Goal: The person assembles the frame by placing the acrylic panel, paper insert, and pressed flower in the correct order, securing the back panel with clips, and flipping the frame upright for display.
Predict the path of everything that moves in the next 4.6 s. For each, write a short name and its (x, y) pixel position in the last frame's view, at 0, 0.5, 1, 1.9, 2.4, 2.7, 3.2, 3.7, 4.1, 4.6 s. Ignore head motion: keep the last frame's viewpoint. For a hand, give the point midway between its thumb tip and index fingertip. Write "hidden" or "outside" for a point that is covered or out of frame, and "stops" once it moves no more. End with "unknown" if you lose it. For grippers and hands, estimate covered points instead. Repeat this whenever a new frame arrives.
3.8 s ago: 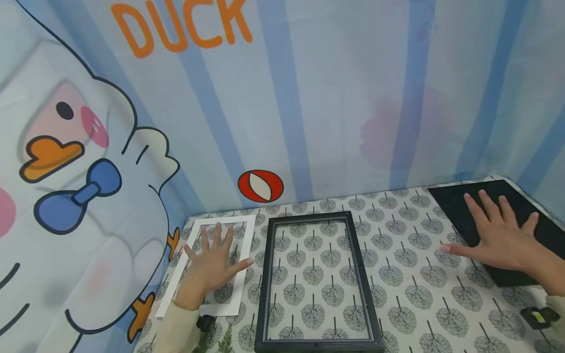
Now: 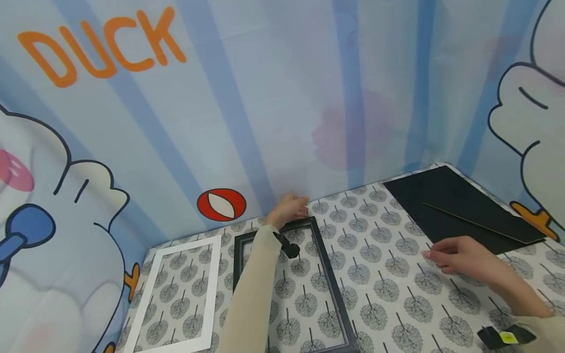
clear acrylic panel: (376, 249) (376, 249) (376, 249) (376, 250) (378, 247) (379, 246) (376, 246) (354, 251) (334, 259) (311, 271)
left hand: (305, 198) (306, 194) (312, 197) (316, 200) (318, 200) (319, 198) (312, 201) (296, 205) (279, 213) (262, 223)
right hand: (416, 244) (406, 253) (407, 256) (407, 258) (416, 249) (419, 237) (411, 239) (390, 239) (375, 247) (353, 264)

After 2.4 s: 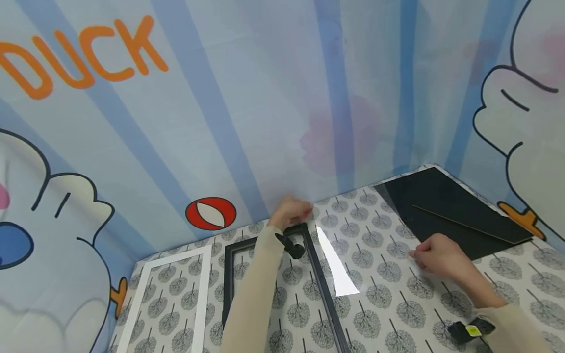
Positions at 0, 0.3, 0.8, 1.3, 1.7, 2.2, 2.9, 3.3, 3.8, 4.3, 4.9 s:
clear acrylic panel: (370, 252) (371, 250) (368, 251) (345, 256) (326, 266) (303, 279) (289, 290) (280, 296) stops
left hand: (310, 205) (310, 202) (303, 206) (287, 211) (270, 219) (252, 231) (238, 246) (233, 254) (232, 259) stops
right hand: (408, 252) (410, 240) (402, 242) (382, 243) (366, 252) (345, 270) (333, 285) (321, 293) (316, 296) stops

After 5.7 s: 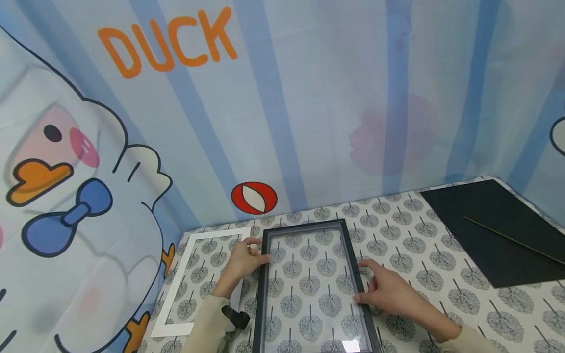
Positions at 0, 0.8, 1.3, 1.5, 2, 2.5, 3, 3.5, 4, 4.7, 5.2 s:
left hand: (268, 244) (279, 257) (279, 261) (279, 261) (279, 262) (277, 261) (260, 256) (225, 253) (200, 247) (188, 250) (185, 254)
right hand: (349, 275) (342, 280) (342, 280) (342, 279) (342, 280) (340, 272) (337, 257) (310, 257) (282, 268) (248, 279) (237, 281)

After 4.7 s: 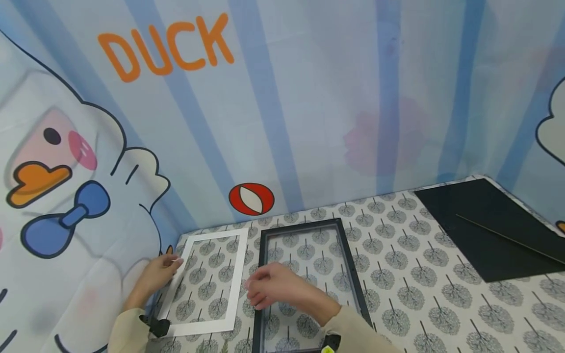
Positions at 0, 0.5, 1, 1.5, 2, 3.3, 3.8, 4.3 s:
white paper mat insert: (202, 279) (202, 279) (201, 280) (201, 281) (203, 276) (249, 263) (269, 260) (294, 266)
left hand: (187, 251) (183, 256) (179, 260) (181, 267) (185, 264) (215, 245) (233, 246) (252, 250)
right hand: (247, 278) (236, 281) (236, 277) (233, 279) (237, 278) (287, 272) (309, 269) (329, 275)

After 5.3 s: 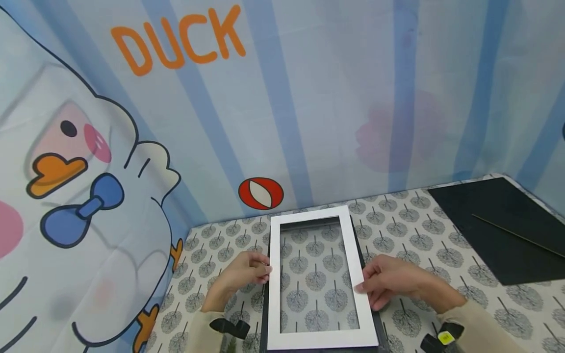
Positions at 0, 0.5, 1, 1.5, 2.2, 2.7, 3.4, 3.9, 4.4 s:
left hand: (272, 259) (274, 261) (275, 264) (277, 268) (277, 268) (277, 268) (277, 267) (272, 263) (256, 277)
right hand: (352, 283) (353, 280) (353, 283) (352, 283) (353, 281) (348, 270) (349, 269) (348, 270) (345, 263)

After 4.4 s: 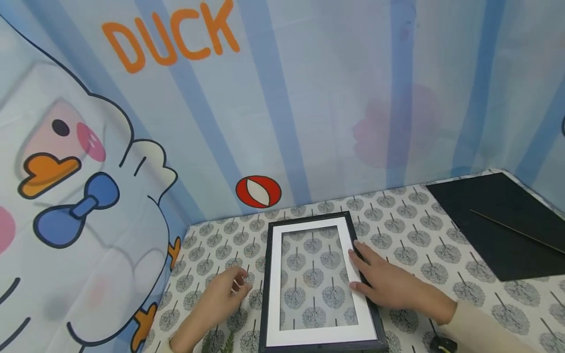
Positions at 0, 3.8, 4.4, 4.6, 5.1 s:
small pressed flower sprig: hidden outside (228, 314) (231, 304) (248, 275)
left hand: (253, 275) (211, 336) (232, 297) (237, 286) (250, 261)

